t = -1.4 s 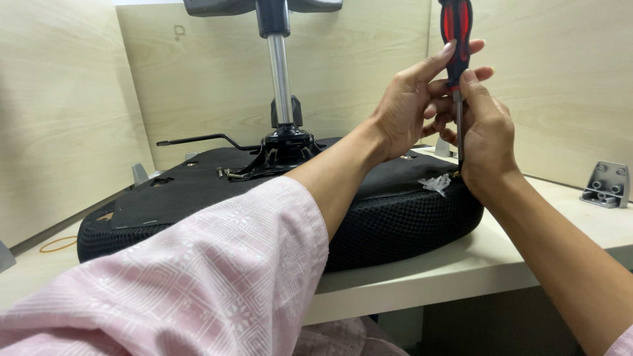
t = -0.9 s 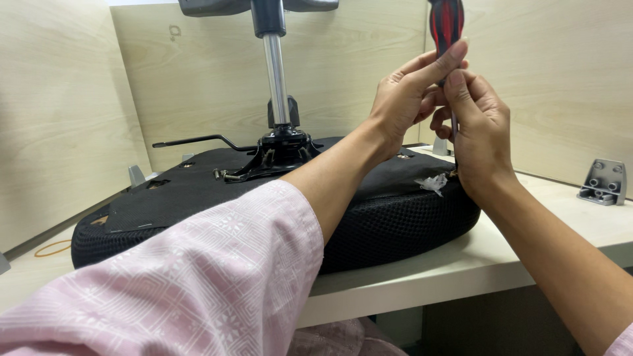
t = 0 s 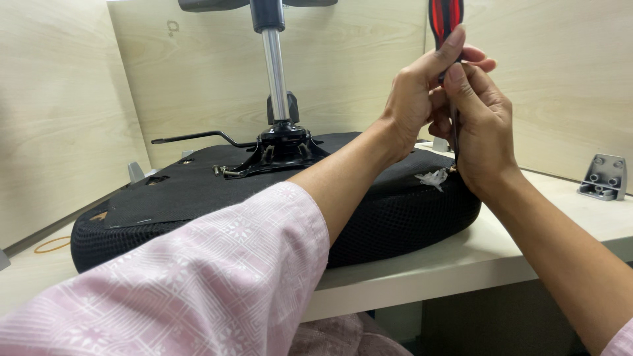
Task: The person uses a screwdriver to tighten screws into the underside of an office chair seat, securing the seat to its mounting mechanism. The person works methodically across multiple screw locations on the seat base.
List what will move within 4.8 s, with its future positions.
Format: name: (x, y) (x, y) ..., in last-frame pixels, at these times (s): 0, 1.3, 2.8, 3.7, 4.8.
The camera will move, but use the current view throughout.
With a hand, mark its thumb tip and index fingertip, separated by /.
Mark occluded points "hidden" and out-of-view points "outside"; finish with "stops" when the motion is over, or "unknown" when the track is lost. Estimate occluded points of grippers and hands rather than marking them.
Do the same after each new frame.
red and black screwdriver: (450, 65) (467, 62) (435, 71) (433, 59) (452, 56)
left hand: (453, 31)/(478, 62) (459, 38)/(492, 51) outside/(446, 5) outside (457, 50)/(469, 58)
right hand: (460, 65)/(437, 83) (493, 55)/(457, 89) (450, 66)/(425, 84) (437, 58)/(425, 65) (484, 66)/(448, 83)

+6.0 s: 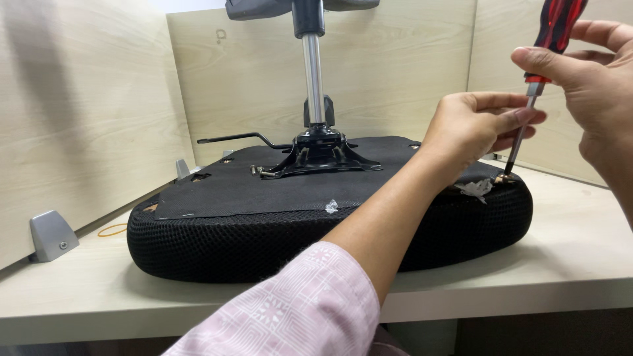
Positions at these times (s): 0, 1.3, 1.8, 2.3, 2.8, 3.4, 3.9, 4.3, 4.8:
red and black screwdriver: (540, 69) (522, 80) (499, 79) (509, 79) (517, 78) (521, 79) (508, 79) (527, 76) (528, 77)
left hand: (530, 110)/(535, 107) (525, 155)/(523, 134) (516, 145)/(516, 130) (526, 138)/(522, 142) (528, 146)/(515, 154) (518, 136)/(518, 137) (519, 159)/(508, 141) (505, 167)/(509, 146) (506, 171)/(509, 149)
right hand: (520, 57)/(565, 24) (539, 53)/(526, 50) (505, 67)/(508, 48) (496, 67)/(507, 56) (517, 64)/(524, 45) (511, 55)/(510, 57) (518, 53)/(495, 61) (523, 41)/(530, 38) (527, 32)/(528, 36)

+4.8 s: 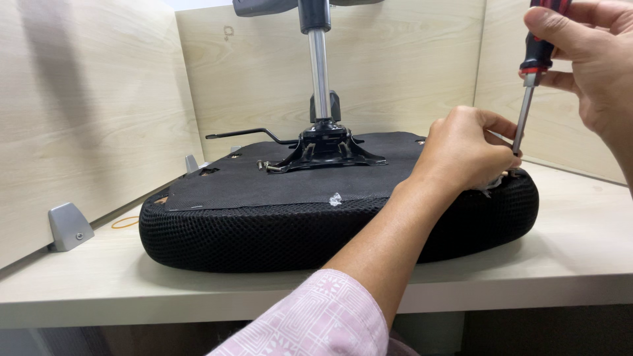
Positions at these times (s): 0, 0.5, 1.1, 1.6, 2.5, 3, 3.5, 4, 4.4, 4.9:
red and black screwdriver: (535, 64) (532, 63) (538, 60) (541, 59) (524, 60) (515, 65) (526, 63) (533, 60) (530, 64) (526, 59)
left hand: (512, 161)/(515, 139) (505, 160)/(513, 140) (513, 165)/(514, 146) (516, 174)/(516, 144) (531, 178)/(508, 161) (522, 180)/(506, 160) (522, 179)/(510, 162) (541, 165)/(509, 136) (539, 169)/(496, 140) (530, 171)/(506, 155)
right hand: (535, 17)/(536, 21) (541, 26)/(544, 9) (547, 14)/outside (532, 7)/(537, 5) (536, 17)/(522, 14) (517, 15)/(512, 11) outside/(524, 15) outside/(540, 11) outside/(516, 7) outside/(512, 18)

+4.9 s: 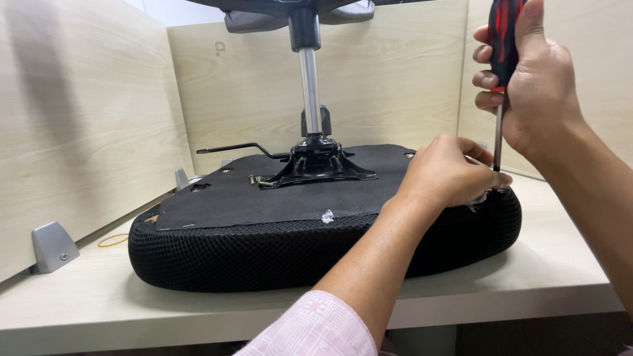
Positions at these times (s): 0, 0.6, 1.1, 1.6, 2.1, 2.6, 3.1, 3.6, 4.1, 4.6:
red and black screwdriver: (501, 81) (522, 81) (525, 78) (517, 75) (501, 76) (495, 78) (516, 72) (513, 76) (498, 67) (511, 75)
left hand: (508, 186)/(486, 169) (502, 171)/(496, 168) (504, 173)/(497, 162) (502, 167)/(498, 169) (503, 163)/(495, 168) (498, 159)/(492, 167) (507, 163)/(502, 164) (505, 170)/(498, 172) (505, 161)/(501, 170) (512, 167)/(488, 168)
right hand: (545, 3)/(488, 43) (557, 8)/(515, 43) outside/(535, 26) outside/(522, 24) (498, 26)/(488, 42) (520, 19)/(494, 37) (509, 24)/(521, 35) (544, 25)/(507, 46) (534, 6)/(486, 61) (504, 31)/(514, 36)

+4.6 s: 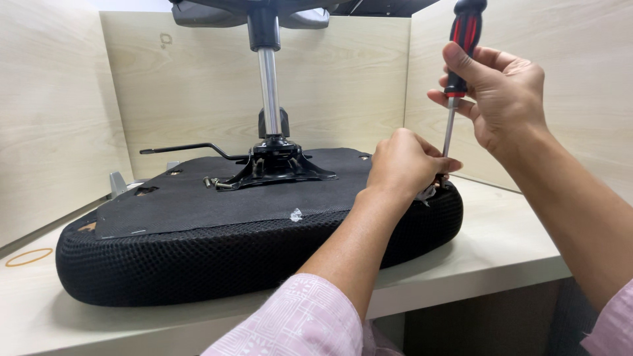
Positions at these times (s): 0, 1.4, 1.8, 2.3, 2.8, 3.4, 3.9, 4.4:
red and black screwdriver: (455, 88) (439, 94) (445, 95) (456, 92) (464, 88) (452, 116) (366, 108) (387, 65)
metal screw: (441, 182) (442, 186) (443, 183) (445, 180) (446, 180) hidden hidden (248, 144)
left hand: (457, 170)/(437, 170) (445, 168)/(442, 161) (448, 182)/(444, 170) (436, 182)/(444, 166) (441, 186)/(445, 167) (444, 187)/(452, 184) (280, 150)/(279, 143) (241, 147)/(246, 139)
right hand: (450, 48)/(457, 54) (442, 51)/(431, 66) (474, 47)/(443, 74) (483, 54)/(453, 72) (473, 61)/(457, 67) (468, 91)/(439, 92) (333, 91)/(337, 106) (389, 26)/(375, 51)

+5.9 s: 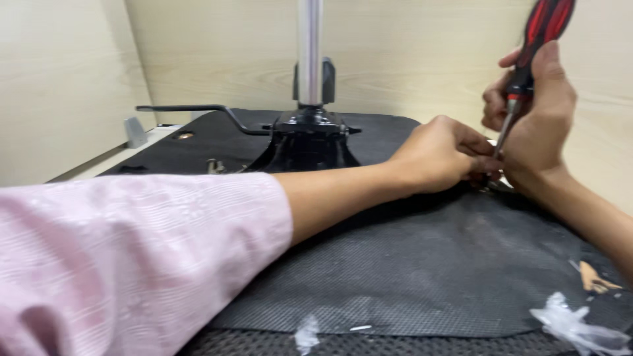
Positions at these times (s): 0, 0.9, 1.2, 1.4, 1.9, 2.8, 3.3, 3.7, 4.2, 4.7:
red and black screwdriver: (520, 87) (468, 77) (450, 101) (449, 106) (435, 108) (441, 109) (430, 109) (443, 103) (442, 103) (433, 107)
metal screw: (489, 185) (470, 159) (454, 183) (445, 189) (442, 189) (445, 193) (438, 192) stops
left hand: (494, 167)/(491, 156) (476, 139)/(471, 139) (464, 165)/(449, 164) (457, 172)/(445, 164) (445, 151)/(450, 161) (450, 155)/(451, 166) (445, 162)/(446, 166) (448, 164)/(452, 162) (448, 165)/(450, 166) (444, 166)/(443, 171)
right hand: (554, 43)/(498, 67) (479, 51)/(456, 59) (469, 77)/(440, 85) (460, 85)/(432, 88) (435, 94)/(419, 88) (439, 89)/(434, 86) (442, 90)/(426, 92) (434, 99)/(434, 85) (430, 104)/(426, 88) (440, 97)/(434, 82)

